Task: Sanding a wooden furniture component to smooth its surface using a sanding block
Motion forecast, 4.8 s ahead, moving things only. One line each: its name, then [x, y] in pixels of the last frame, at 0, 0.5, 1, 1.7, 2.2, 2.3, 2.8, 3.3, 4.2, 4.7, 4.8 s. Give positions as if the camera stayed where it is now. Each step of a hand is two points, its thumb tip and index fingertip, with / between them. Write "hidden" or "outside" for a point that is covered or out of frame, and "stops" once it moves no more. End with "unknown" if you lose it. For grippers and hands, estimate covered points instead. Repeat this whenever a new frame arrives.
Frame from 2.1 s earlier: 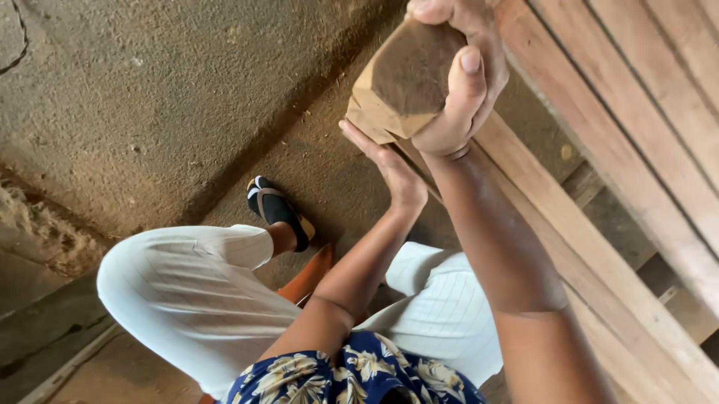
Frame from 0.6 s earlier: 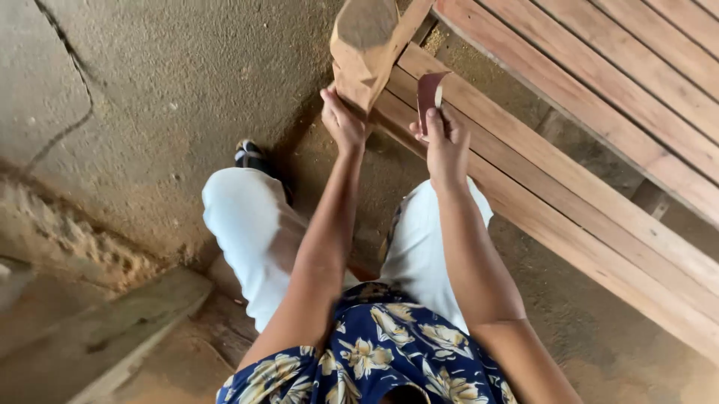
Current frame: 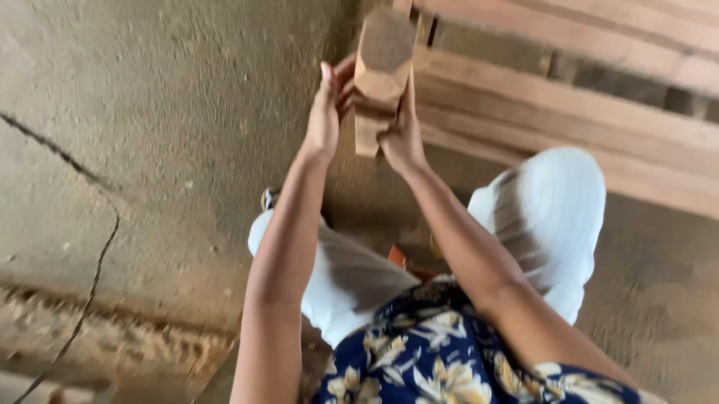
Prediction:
folded reddish-brown sandpaper: [427, 73] [416, 63] [403, 85] [415, 73] [414, 76] [419, 55] [416, 55] [420, 52] [429, 46] [415, 49] hidden
left hand: [327, 62]/[365, 43] [298, 53]/[325, 41] [291, 58]/[322, 32] [297, 40]/[338, 20] [308, 36]/[348, 24] [306, 38]/[350, 27] [309, 37]/[348, 16] [334, 48]/[349, 47] [242, 15]/outside [314, 49]/[348, 45] [345, 50]/[366, 43]
right hand: [377, 125]/[408, 56] [412, 81]/[386, 64] [417, 93]/[378, 50] [425, 91]/[392, 78] [411, 87]/[390, 73] [414, 76]/[385, 56] [420, 81]/[399, 72] [401, 91]/[397, 75] [426, 66]/[411, 33] [426, 99]/[405, 53] [396, 143]/[410, 70]

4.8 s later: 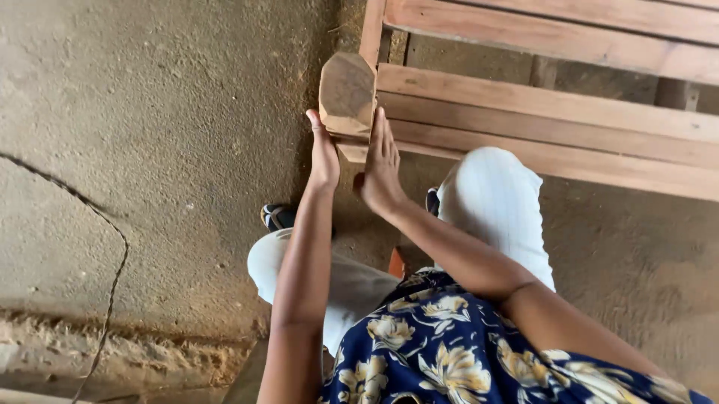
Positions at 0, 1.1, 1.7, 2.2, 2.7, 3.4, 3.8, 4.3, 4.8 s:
folded reddish-brown sandpaper: hidden hidden hidden [385, 114] [384, 85] [381, 80] [377, 80] [382, 80] [387, 88]
left hand: [309, 100]/[335, 81] [303, 165]/[313, 106] [316, 180]/[325, 136] [272, 144]/[298, 120] [308, 123]/[297, 97] [315, 119]/[320, 97] [294, 110]/[323, 94] [271, 131]/[312, 94] [291, 127]/[324, 92]
right hand: [374, 172]/[379, 105] [348, 163]/[370, 88] [355, 171]/[375, 93] [380, 131]/[385, 102] [388, 85]/[385, 84] [379, 80]/[375, 63] [378, 75]/[378, 37] [382, 83]/[385, 50] [382, 86]/[397, 40]

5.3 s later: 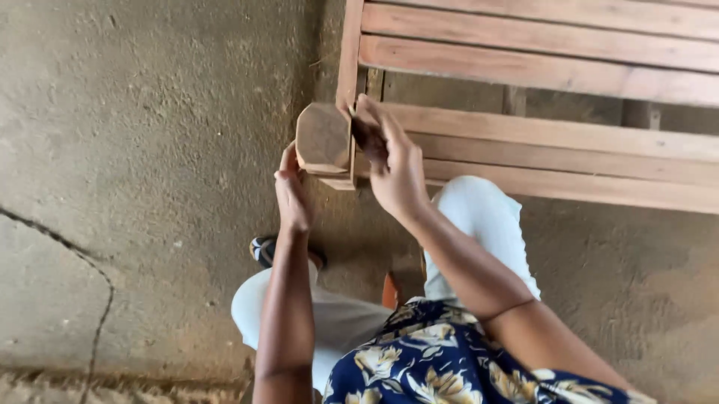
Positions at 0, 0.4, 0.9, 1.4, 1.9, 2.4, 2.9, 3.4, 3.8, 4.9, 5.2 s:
folded reddish-brown sandpaper: [364, 132] [367, 136] [345, 108] [331, 94] [306, 104] [355, 110] [313, 107] [306, 128] [306, 110] [310, 108] [357, 165]
left hand: [276, 168]/[308, 130] [273, 178]/[305, 137] [271, 178]/[305, 136] [281, 162]/[296, 123] [270, 179]/[296, 118] [276, 158]/[314, 112] [274, 165]/[296, 106] [273, 164]/[284, 108] [257, 176]/[265, 121] [297, 165]/[316, 122] [362, 186]/[360, 153]
right hand: [368, 130]/[362, 92] [370, 132]/[368, 101] [365, 140]/[342, 98] [343, 150]/[342, 94] [376, 118]/[323, 105] [392, 124]/[338, 97] [360, 142]/[295, 96] [350, 156]/[303, 138] [367, 143]/[308, 117] [362, 146]/[313, 119] [374, 145]/[351, 93]

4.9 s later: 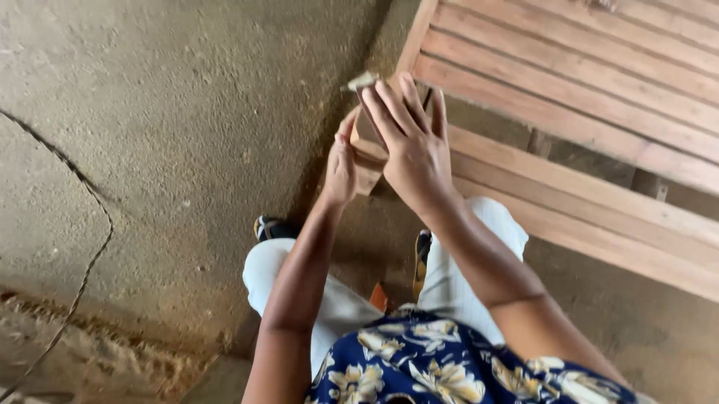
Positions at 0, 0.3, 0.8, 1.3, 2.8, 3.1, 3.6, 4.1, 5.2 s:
folded reddish-brown sandpaper: [367, 90] [396, 150] [404, 143] [353, 129] [357, 108] [369, 104] [366, 108] [357, 166] [370, 146]
left hand: [340, 139]/[365, 107] [394, 171]/[402, 138] [393, 141]/[409, 114] [366, 149]/[351, 113] [374, 141]/[359, 93] [385, 118]/[381, 83] [375, 106]/[375, 95] [373, 178]/[373, 175] [315, 166]/[318, 156]
right hand: [401, 136]/[369, 98] [414, 137]/[410, 82] [437, 83]/[444, 43] [420, 89]/[408, 59] [415, 98]/[402, 75] [433, 91]/[423, 59] [439, 83]/[435, 49] [424, 116]/[417, 78] [369, 139]/[396, 133]

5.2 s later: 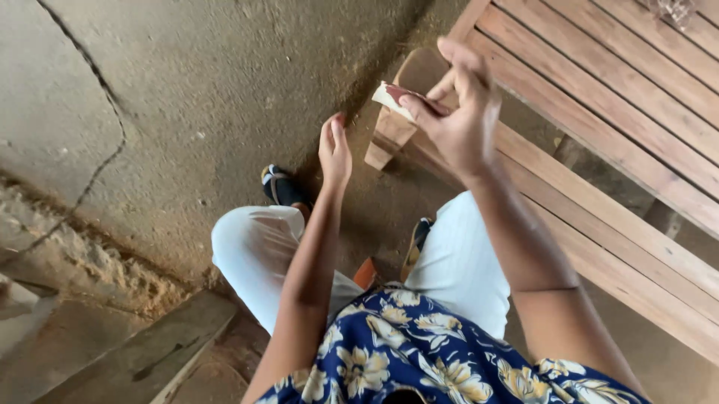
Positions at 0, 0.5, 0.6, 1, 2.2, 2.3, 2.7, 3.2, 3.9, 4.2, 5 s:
folded reddish-brown sandpaper: [402, 101] [398, 103] [402, 102] [401, 100] [385, 99] [384, 112] [394, 113] [387, 127] hidden hidden [371, 164]
left hand: [336, 119]/[341, 110] [405, 108]/[368, 66] [385, 104]/[364, 71] [382, 87]/[388, 70] [391, 100]/[384, 99] [388, 112]/[380, 111] [387, 116]/[372, 96] [381, 125]/[353, 95] [361, 127]/[342, 119] [354, 133]/[342, 137] [353, 147]/[375, 145]
right hand: [404, 92]/[432, 94] [394, 98]/[434, 46] [387, 95]/[425, 54] [389, 97]/[421, 58] [397, 110]/[447, 53] [393, 116]/[452, 54] [427, 100]/[457, 37] [463, 63]/[482, 27] [461, 68]/[468, 35] [458, 67]/[467, 33] [455, 68]/[461, 49]

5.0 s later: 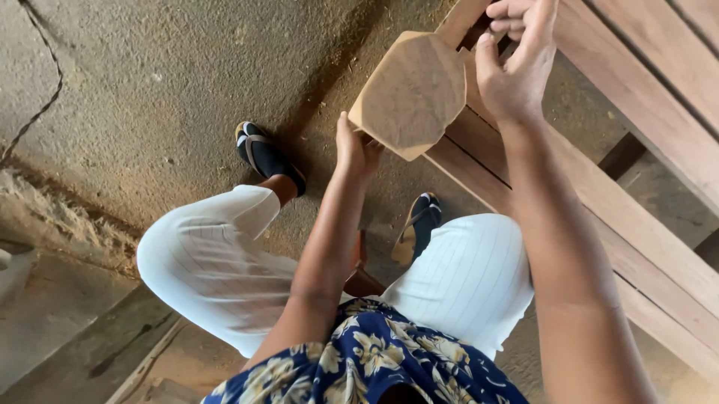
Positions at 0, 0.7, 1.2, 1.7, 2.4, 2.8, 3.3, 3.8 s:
left hand: [347, 115]/[375, 113] [371, 135]/[384, 125] [373, 130]/[371, 127] [368, 135]/[378, 133] [366, 132]/[365, 130] [369, 133]/[363, 126] [374, 134]/[374, 128] [365, 148]/[363, 131]
right hand: [491, 37]/[506, 7] [486, 39]/[495, 21] [484, 42]/[498, 11] [495, 60]/outside [487, 55]/outside [484, 53]/[495, 11] [482, 54]/[482, 43] [495, 136]/[498, 148]

